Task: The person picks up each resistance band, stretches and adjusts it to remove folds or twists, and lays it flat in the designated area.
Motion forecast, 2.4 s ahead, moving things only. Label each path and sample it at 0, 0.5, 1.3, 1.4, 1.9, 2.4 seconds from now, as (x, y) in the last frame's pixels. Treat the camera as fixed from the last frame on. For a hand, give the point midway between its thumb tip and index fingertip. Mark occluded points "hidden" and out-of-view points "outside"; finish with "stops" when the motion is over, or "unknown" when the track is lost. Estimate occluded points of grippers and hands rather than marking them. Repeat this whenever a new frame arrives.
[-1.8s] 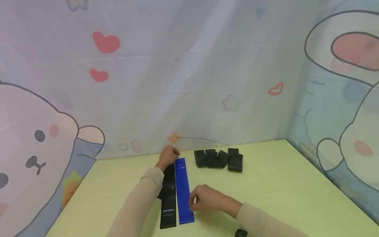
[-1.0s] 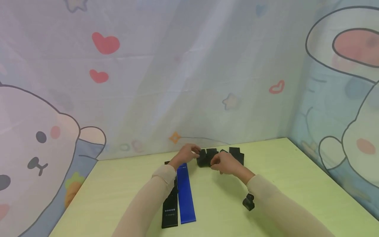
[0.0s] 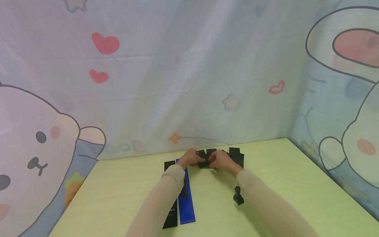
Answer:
left hand: (200, 157) (200, 154) (203, 149) (203, 147) (197, 142) (195, 142)

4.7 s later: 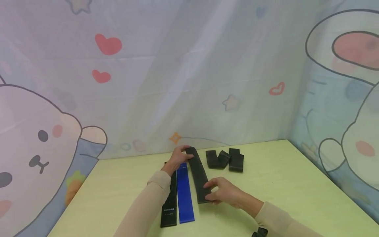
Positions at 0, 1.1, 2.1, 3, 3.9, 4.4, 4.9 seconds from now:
black resistance band: (199, 174) (198, 182) (198, 185) stops
left hand: (191, 149) (189, 155) stops
right hand: (203, 189) (201, 199) (201, 203) stops

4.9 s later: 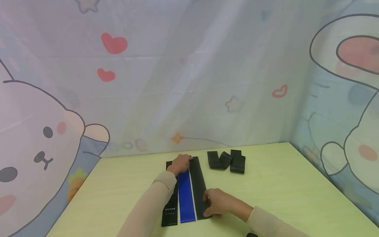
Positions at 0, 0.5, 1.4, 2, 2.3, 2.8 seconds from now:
left hand: (190, 157) (190, 158) (189, 158) (190, 157) (193, 156) (200, 153)
right hand: (203, 204) (203, 203) (202, 203) (201, 202) (203, 193) (215, 174)

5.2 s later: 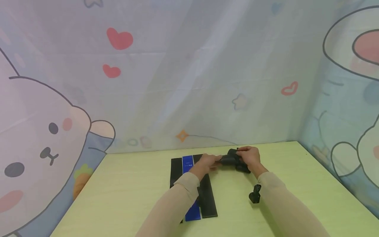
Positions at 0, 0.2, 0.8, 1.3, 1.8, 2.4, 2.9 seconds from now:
black resistance band: (230, 159) (230, 158) (228, 164) (229, 166) (228, 165) (228, 172) (227, 177)
left hand: (217, 154) (216, 154) (214, 149) (217, 160) (212, 168) (222, 186) (226, 195)
right hand: (233, 149) (234, 149) (232, 151) (231, 149) (231, 147) (227, 145) (223, 146)

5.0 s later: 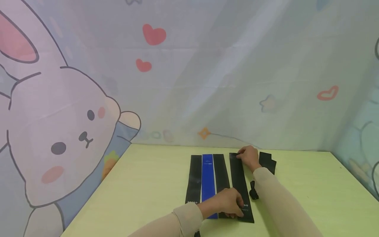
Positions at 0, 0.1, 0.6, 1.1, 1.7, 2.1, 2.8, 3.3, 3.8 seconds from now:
black resistance band: (239, 184) (239, 184) (238, 184) (237, 184) (237, 184) (235, 184) (235, 184) (234, 178) (234, 178)
left hand: (238, 207) (238, 207) (238, 206) (238, 206) (239, 206) (240, 208) (240, 212) (243, 207) (249, 188)
right hand: (234, 152) (233, 153) (233, 153) (231, 153) (232, 153) (231, 152) (231, 152) (242, 150) (258, 153)

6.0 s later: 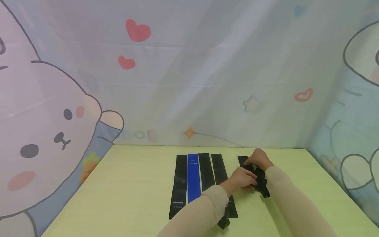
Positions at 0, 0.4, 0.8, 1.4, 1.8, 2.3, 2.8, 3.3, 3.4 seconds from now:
black resistance band: (250, 167) (250, 169) (253, 173) (253, 174) (250, 174) (252, 172) (246, 172) (242, 175) (242, 176)
left hand: (252, 177) (252, 182) (250, 178) (243, 170) (246, 177) (248, 186) (244, 188) (242, 187) (241, 189)
right hand: (242, 161) (243, 160) (244, 160) (246, 153) (245, 148) (247, 145) (242, 144) (237, 147) (235, 148)

